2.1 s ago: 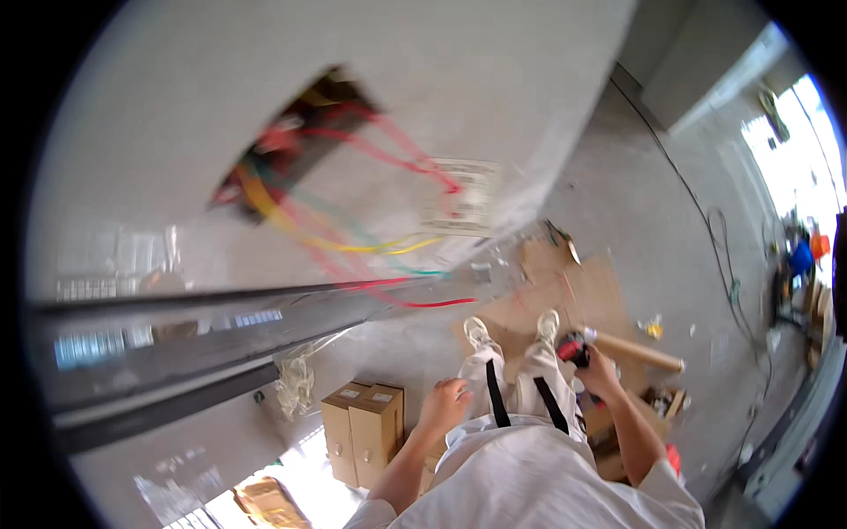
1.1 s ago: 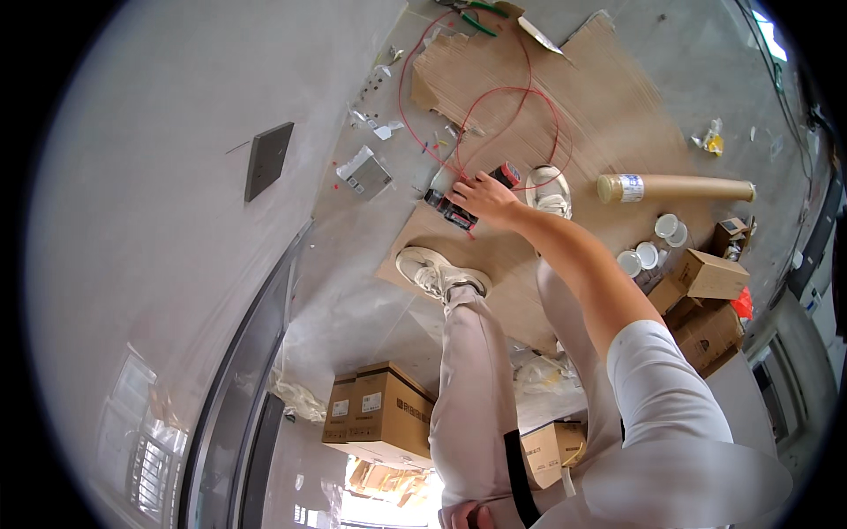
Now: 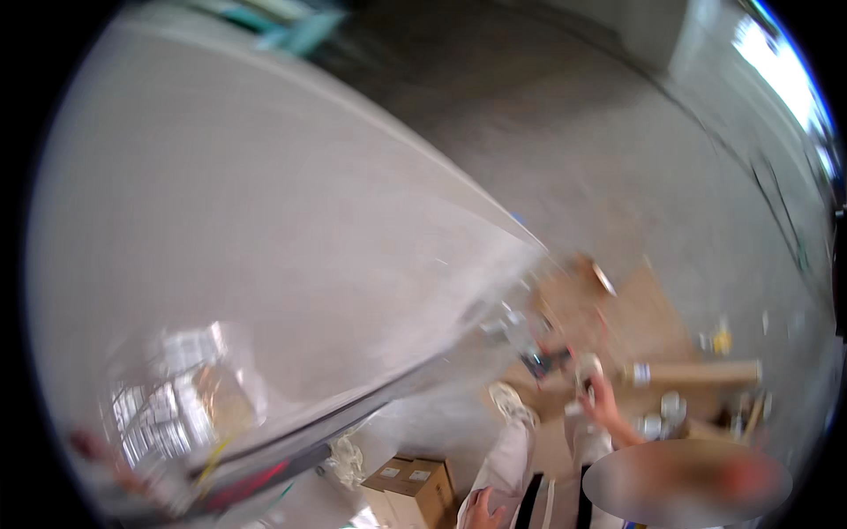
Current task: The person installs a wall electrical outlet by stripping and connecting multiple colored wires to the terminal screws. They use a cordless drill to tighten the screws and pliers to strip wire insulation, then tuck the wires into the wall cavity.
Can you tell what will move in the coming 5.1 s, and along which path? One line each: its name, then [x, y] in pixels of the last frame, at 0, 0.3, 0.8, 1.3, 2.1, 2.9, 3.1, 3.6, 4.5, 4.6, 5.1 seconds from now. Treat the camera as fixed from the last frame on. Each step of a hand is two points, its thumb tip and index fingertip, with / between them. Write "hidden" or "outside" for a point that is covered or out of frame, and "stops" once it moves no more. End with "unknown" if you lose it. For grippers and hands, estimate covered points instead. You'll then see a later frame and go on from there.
green-handled pliers: [590, 391] outside outside hidden outside hidden hidden hidden outside outside outside
left hand: [506, 481]/[499, 472] [480, 525]/[463, 510] outside outside outside outside outside outside outside outside outside
right hand: [580, 384]/[583, 365] [560, 508]/[550, 486] outside outside [362, 483]/[360, 471] [366, 523]/[352, 513] outside outside outside outside outside

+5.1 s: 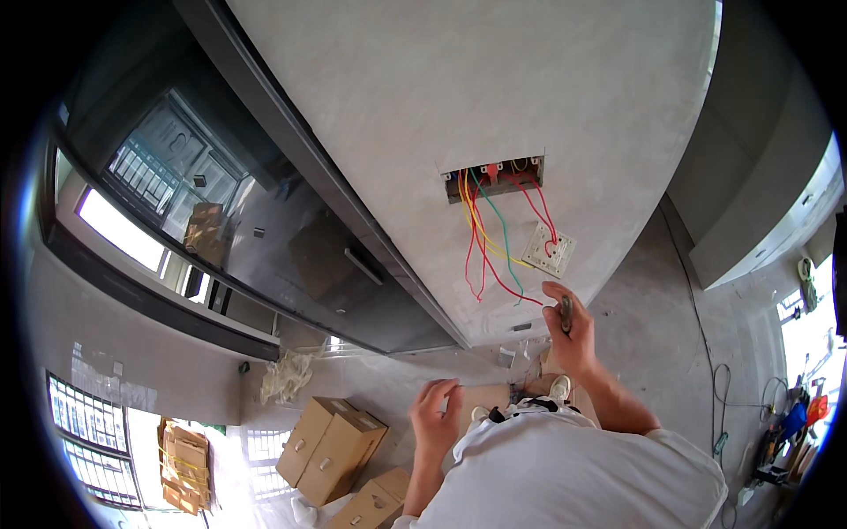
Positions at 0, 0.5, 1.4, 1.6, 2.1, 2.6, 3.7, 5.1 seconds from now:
green-handled pliers: [565, 313] [553, 311] [539, 317] [547, 315] [562, 305] [569, 271] [527, 292] [558, 305]
left hand: [459, 390]/[456, 383] [482, 382]/[479, 375] [488, 379]/[485, 374] [477, 395]/[468, 400] [453, 432]/[451, 439] [462, 451]/[461, 456] [413, 468]/[412, 460] [290, 295]/[279, 294]
right hand: [551, 312]/[546, 299] [531, 319]/[527, 319] [516, 334]/[516, 327] [524, 330]/[524, 323] [541, 312]/[539, 309] [546, 279]/[541, 263] [510, 282]/[514, 284] [544, 315]/[558, 305]

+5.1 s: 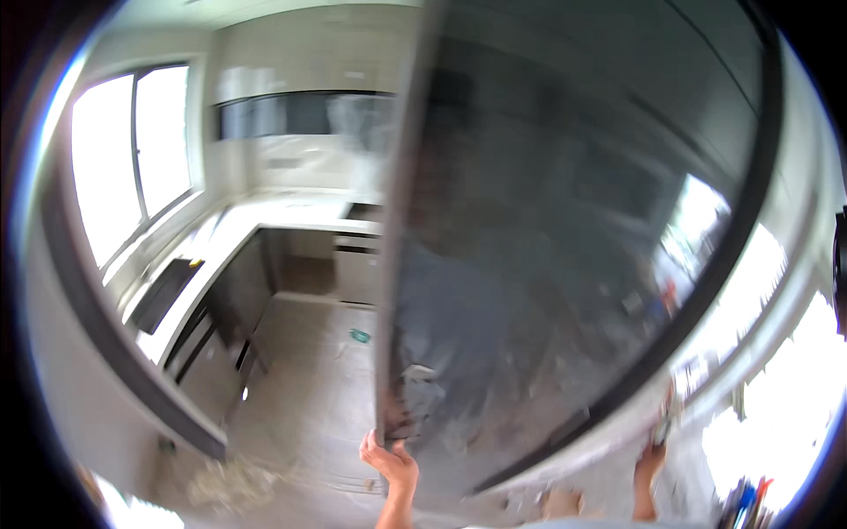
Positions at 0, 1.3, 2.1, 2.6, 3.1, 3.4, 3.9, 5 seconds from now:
green-handled pliers: [658, 434] [680, 462] [656, 476] [669, 471] [674, 464] [692, 467] [719, 424] [675, 358]
green wire: hidden [690, 414] [668, 402] [680, 407] [675, 410] [693, 413] [688, 391] hidden
left hand: [400, 440]/[371, 432] [640, 454]/[641, 444] [659, 433]/[658, 422] [672, 442]/[671, 432] [674, 468]/[673, 455] [676, 461]/[688, 444] [676, 405]/[677, 400] [665, 348]/[659, 343]
right hand: [649, 442]/[655, 435] [672, 464]/[673, 455] [652, 482]/[649, 478] [664, 479]/[660, 480] [668, 472]/[665, 471] [685, 468]/[684, 464] [708, 423]/[704, 416] [678, 342]/[677, 342]

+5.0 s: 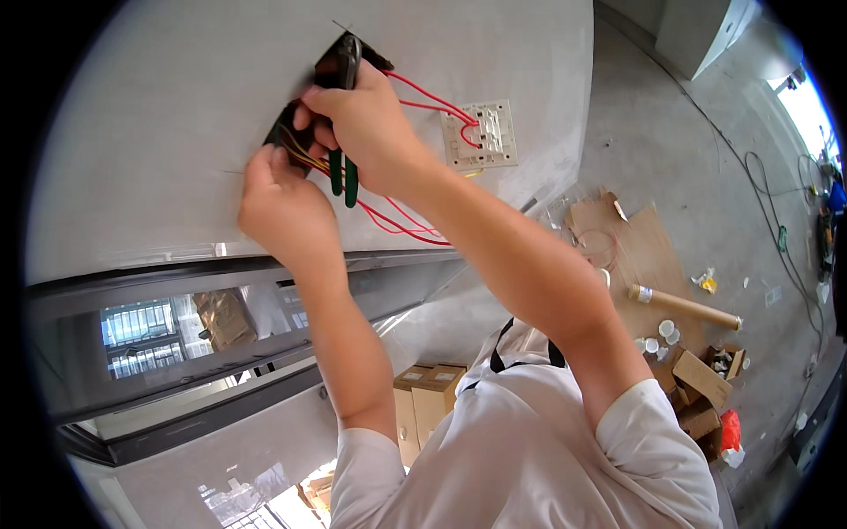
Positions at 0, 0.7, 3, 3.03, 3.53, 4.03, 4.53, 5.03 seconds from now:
green-handled pliers: [345, 112] [394, 93] [661, 27] [664, 28] [694, 51] [662, 97] [684, 101] [691, 113]
green wire: hidden [307, 135] outside outside hidden outside outside [463, 14]
left hand: [280, 150]/[277, 145] [307, 181]/[288, 151] [382, 138]/[316, 114] [381, 138]/[317, 114] [379, 147]/[312, 117] [367, 153]/[312, 121] [351, 174]/[312, 123] [356, 157]/[311, 116]
right hand: [312, 93]/[308, 95] [377, 63]/[376, 64] outside outside outside [648, 54]/[645, 50] [660, 59]/[656, 54] [675, 68]/[676, 62]

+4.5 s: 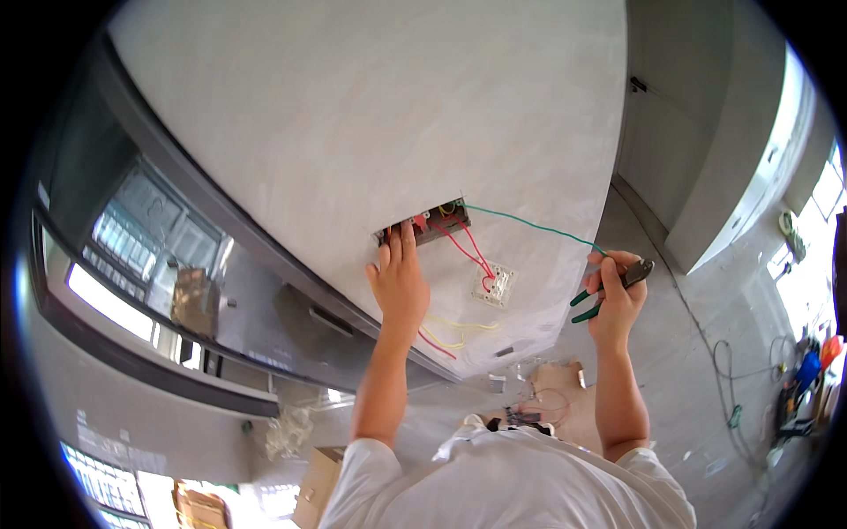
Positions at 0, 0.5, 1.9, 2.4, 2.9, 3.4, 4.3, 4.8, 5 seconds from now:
green-handled pliers: [615, 286] [622, 293] [596, 322] [569, 406] [565, 384] [449, 351] [463, 303] [453, 311] [452, 309]
green wire: [535, 225] [512, 234] [501, 257] [475, 237] stops
long red wire: [431, 344] [431, 344] [431, 344] [431, 344] [431, 344] [381, 275] [391, 291] [381, 291] [378, 291]
yellow wire: hidden hidden [427, 280] [417, 303] [381, 276] [412, 270] stops
left hand: [406, 267]/[403, 223] [414, 258]/[404, 218] [465, 333]/[445, 314] [402, 283]/[415, 289] [380, 295]/[377, 293] [412, 315]/[399, 304] [418, 331]/[412, 304] [423, 333]/[418, 303] [424, 333]/[419, 302]
right hand: [608, 260]/[608, 256] [620, 265]/[622, 261] [588, 301]/[590, 300] [559, 388]/[556, 386] [537, 382]/[537, 380] [434, 360]/[439, 352] [489, 312]/[486, 298] [488, 324]/[474, 299] [486, 321]/[471, 296]

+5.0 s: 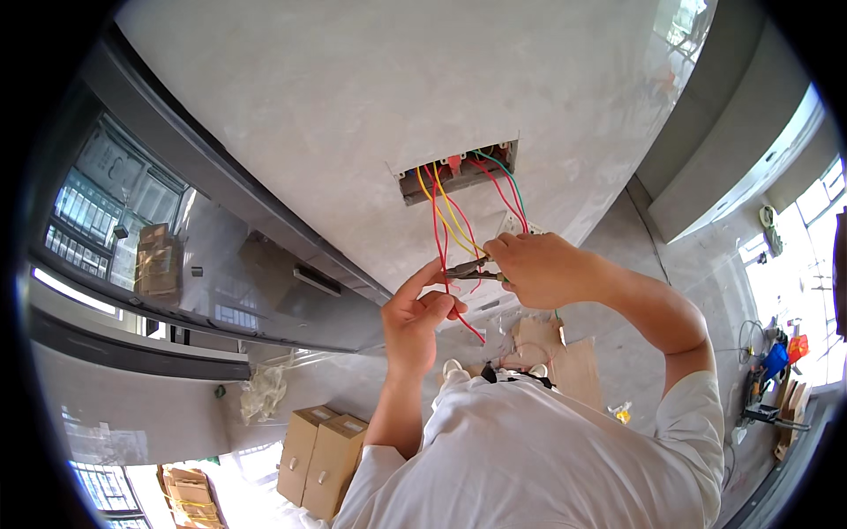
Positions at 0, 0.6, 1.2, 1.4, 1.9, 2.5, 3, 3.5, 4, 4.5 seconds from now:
green-handled pliers: [476, 270] [480, 269] [521, 228] [587, 222] [492, 286] [465, 280] [466, 283] [456, 280] [466, 278] [469, 286]
long red wire: [441, 261] [436, 251] [438, 254] [437, 256] [435, 254] [431, 260] [434, 255] [428, 249] [433, 238] [432, 248]
left hand: [450, 299]/[442, 262] [443, 275]/[434, 249] [445, 285]/[436, 256] [445, 283]/[435, 263] [436, 285]/[438, 272] [433, 295]/[436, 285] [435, 293]/[439, 290] [425, 291]/[427, 286] [452, 279]/[426, 294] [431, 301]/[433, 295]
right hand: [516, 285]/[499, 256] [517, 274]/[505, 257] [548, 255]/[547, 202] [569, 252]/[568, 227] [514, 302]/[514, 283] [495, 299]/[489, 272] [499, 298]/[490, 274] [486, 294]/[483, 275] [474, 293]/[478, 276] [480, 309]/[470, 270]

